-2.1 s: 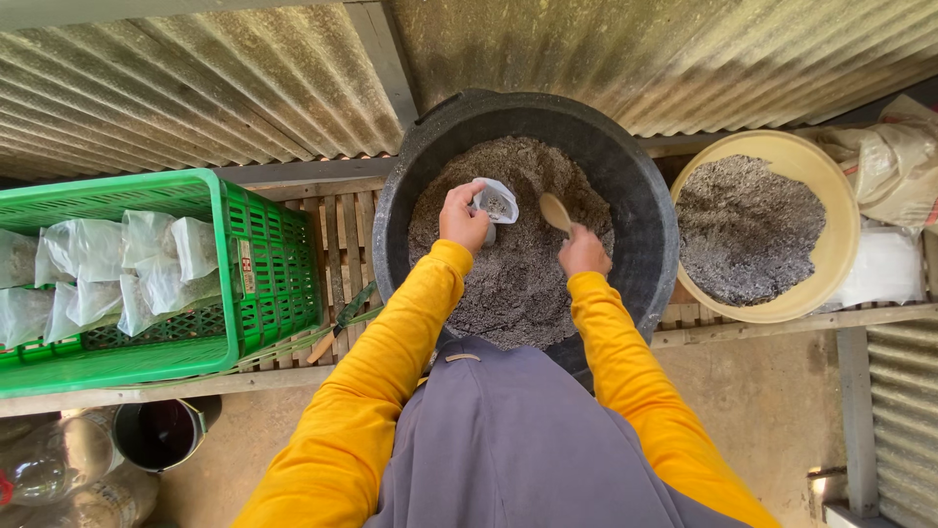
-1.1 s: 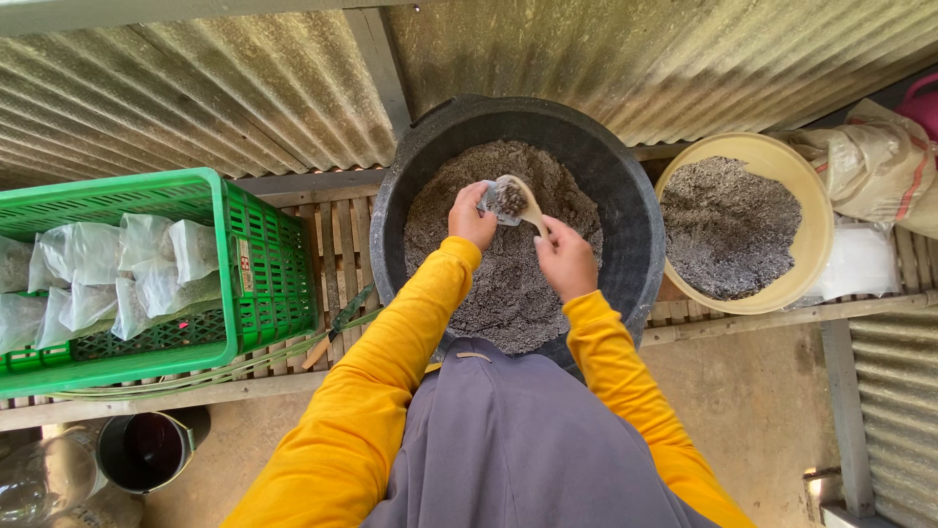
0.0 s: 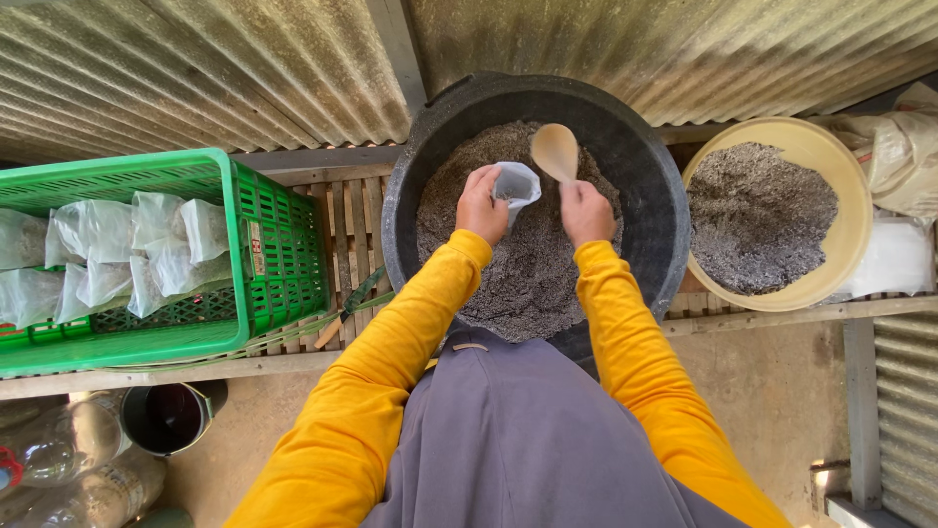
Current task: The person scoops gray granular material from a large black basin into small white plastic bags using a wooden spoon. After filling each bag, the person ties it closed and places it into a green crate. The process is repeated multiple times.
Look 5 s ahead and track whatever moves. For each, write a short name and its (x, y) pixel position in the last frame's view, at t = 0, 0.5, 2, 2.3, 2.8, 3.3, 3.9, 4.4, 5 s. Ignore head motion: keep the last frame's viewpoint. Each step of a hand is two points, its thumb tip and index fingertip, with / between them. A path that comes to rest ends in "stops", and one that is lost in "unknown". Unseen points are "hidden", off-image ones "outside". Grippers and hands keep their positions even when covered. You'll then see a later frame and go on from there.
wooden spoon: (557, 157) (555, 216) (542, 174) (556, 242) (539, 271) (565, 239) (545, 178) (549, 268) (567, 202)
right hand: (568, 186)/(571, 185) (567, 232)/(568, 221) (555, 223)/(569, 195) (572, 259)/(573, 247) (551, 284)/(546, 276) (587, 267)/(580, 251) (562, 227)/(569, 201) (562, 284)/(562, 272) (586, 238)/(580, 219)

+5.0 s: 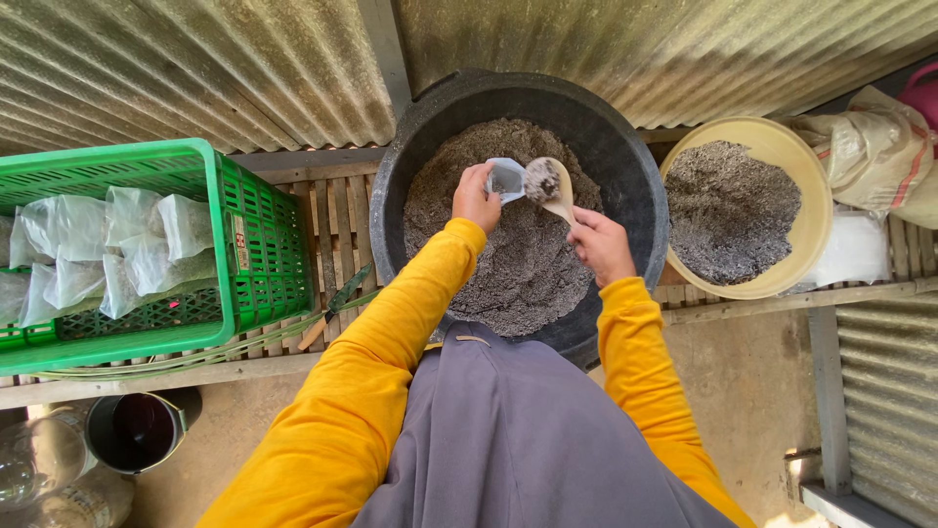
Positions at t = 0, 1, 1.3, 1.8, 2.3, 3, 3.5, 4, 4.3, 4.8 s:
wooden spoon: (554, 192) (510, 146) (532, 151) (506, 257) (513, 292) (539, 187) (544, 174) (529, 302) (522, 313) (544, 274)
right hand: (572, 227)/(566, 209) (518, 185)/(521, 188) (539, 186)/(545, 189) (527, 270)/(526, 266) (531, 297)/(527, 292) (562, 210)/(560, 195) (560, 223)/(568, 201) (549, 309)/(541, 300) (536, 318)/(530, 311) (568, 283)/(558, 276)

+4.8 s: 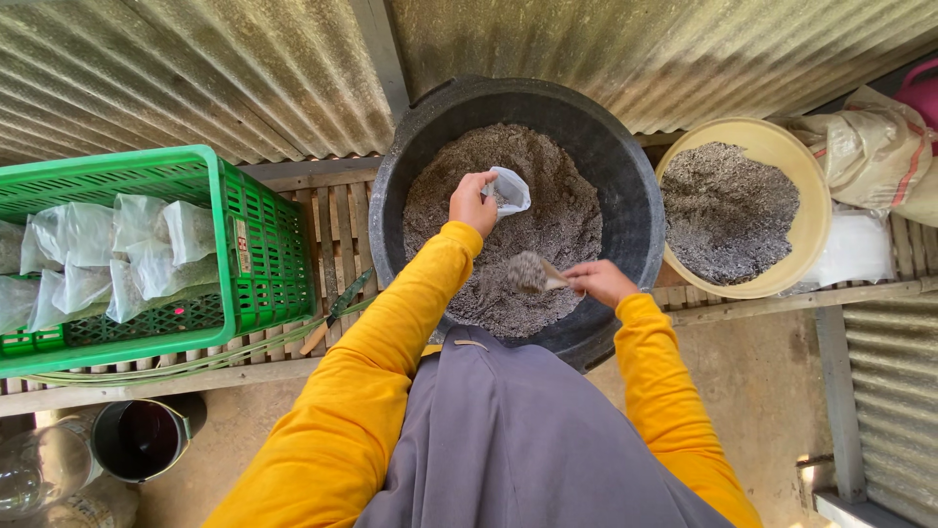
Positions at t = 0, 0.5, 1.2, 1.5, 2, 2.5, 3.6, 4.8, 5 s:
wooden spoon: (547, 274) (527, 190) (529, 161) (526, 160) (581, 275) (551, 307) (506, 186) (528, 163) (589, 180)
small white plastic bag: (507, 192) (501, 193) (501, 195) (501, 193) (503, 193) (503, 195) (492, 206) (506, 200) (508, 201)
right hand: (571, 283)/(560, 276) (548, 216)/(549, 198) (521, 193)/(520, 198) (527, 194)/(530, 197) (598, 278)/(601, 279) (568, 306)/(569, 303) (526, 222)/(530, 196) (538, 193)/(545, 192) (602, 206)/(607, 191)

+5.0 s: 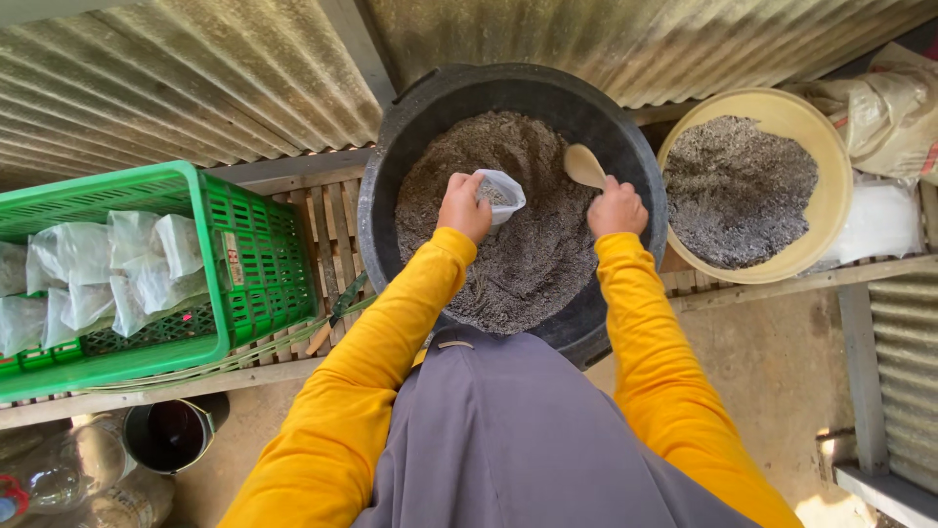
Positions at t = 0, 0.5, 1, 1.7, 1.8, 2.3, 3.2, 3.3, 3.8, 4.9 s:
wooden spoon: (586, 169) (575, 257) (553, 269) (527, 202) (525, 199) (497, 195) (546, 161) (523, 169) (526, 150) (521, 152)
left hand: (483, 200)/(482, 176) (483, 195)/(488, 178) (482, 194)/(487, 177) (489, 202)/(499, 177) (489, 203)/(499, 177) (490, 204)/(501, 177) (493, 208)/(494, 195) (493, 208)/(493, 198) (472, 200)/(481, 185) (475, 200)/(484, 196)
right hand: (601, 196)/(607, 179) (572, 268)/(580, 267) (561, 275)/(557, 266) (552, 219)/(551, 211) (549, 216)/(550, 212) (522, 195)/(525, 195) (544, 198)/(547, 199) (522, 201)/(524, 202) (512, 204)/(523, 207) (517, 201)/(521, 195)

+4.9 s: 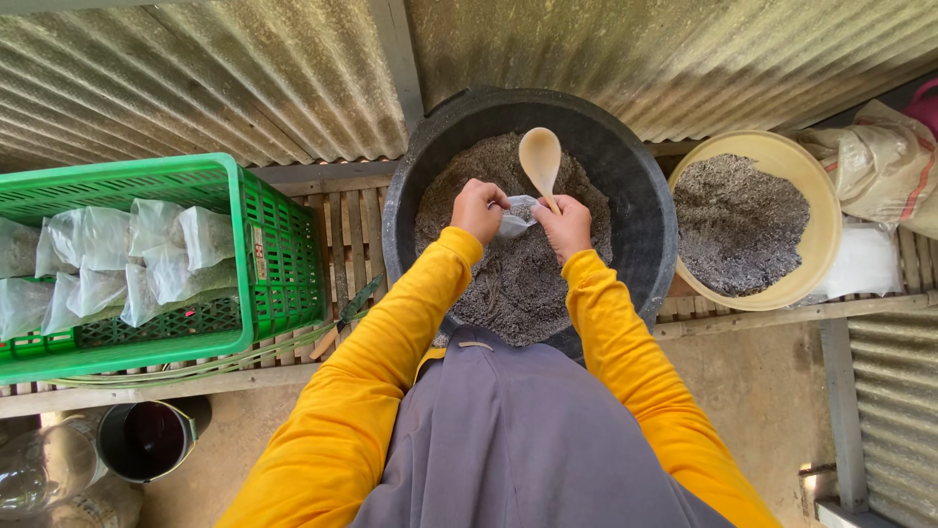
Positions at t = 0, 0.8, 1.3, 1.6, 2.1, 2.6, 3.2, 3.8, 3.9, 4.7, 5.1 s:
wooden spoon: (541, 163) (500, 176) (507, 174) (527, 162) (551, 246) (563, 256) (543, 211) (530, 197) (554, 196) (536, 301) (553, 263)
left hand: (495, 205)/(504, 201) (491, 221)/(499, 202) (493, 219)/(496, 209) (498, 217)/(503, 203) (501, 211)/(504, 198) (504, 215)/(510, 192) (506, 221)/(509, 185) (497, 210)/(499, 178) (493, 209)/(500, 179) (500, 211)/(506, 193) (499, 210)/(506, 188)
right hand: (534, 209)/(538, 203) (522, 215)/(528, 210) (532, 207)/(538, 203) (536, 205)/(546, 204) (567, 261)/(568, 255) (581, 271)/(576, 268) (563, 239)/(563, 228) (542, 244)/(556, 221) (567, 246)/(577, 228) (556, 308)/(555, 303) (578, 283)/(572, 275)

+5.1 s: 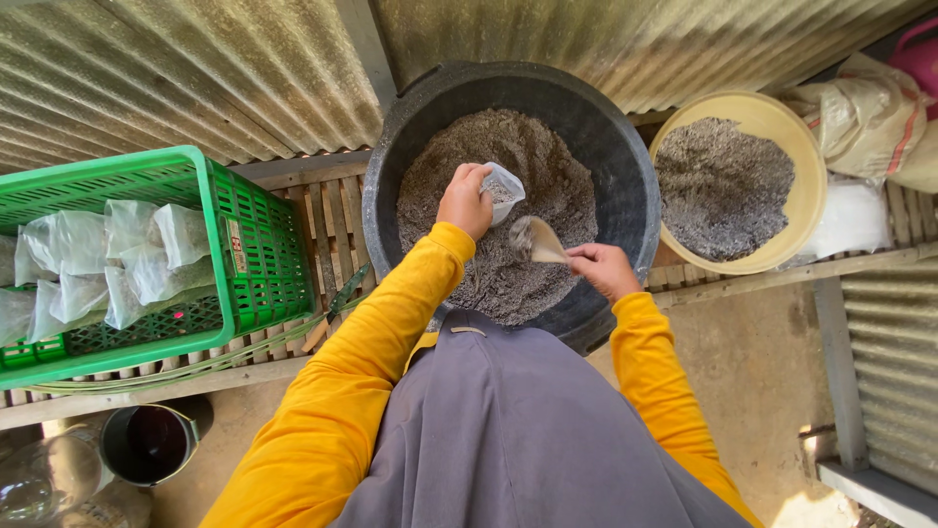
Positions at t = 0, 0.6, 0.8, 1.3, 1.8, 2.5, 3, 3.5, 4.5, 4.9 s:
wooden spoon: (544, 243) (507, 185) (536, 171) (530, 259) (547, 236) (531, 178) (542, 282) (538, 266) (543, 167) (516, 157)
right hand: (570, 261)/(564, 254) (530, 222)/(536, 200) (554, 218)/(561, 199) (546, 274)/(546, 263) (573, 262)/(565, 250) (552, 226)/(559, 203) (562, 294)/(559, 287) (565, 274)/(557, 268) (537, 202)/(542, 194) (509, 196)/(508, 202)

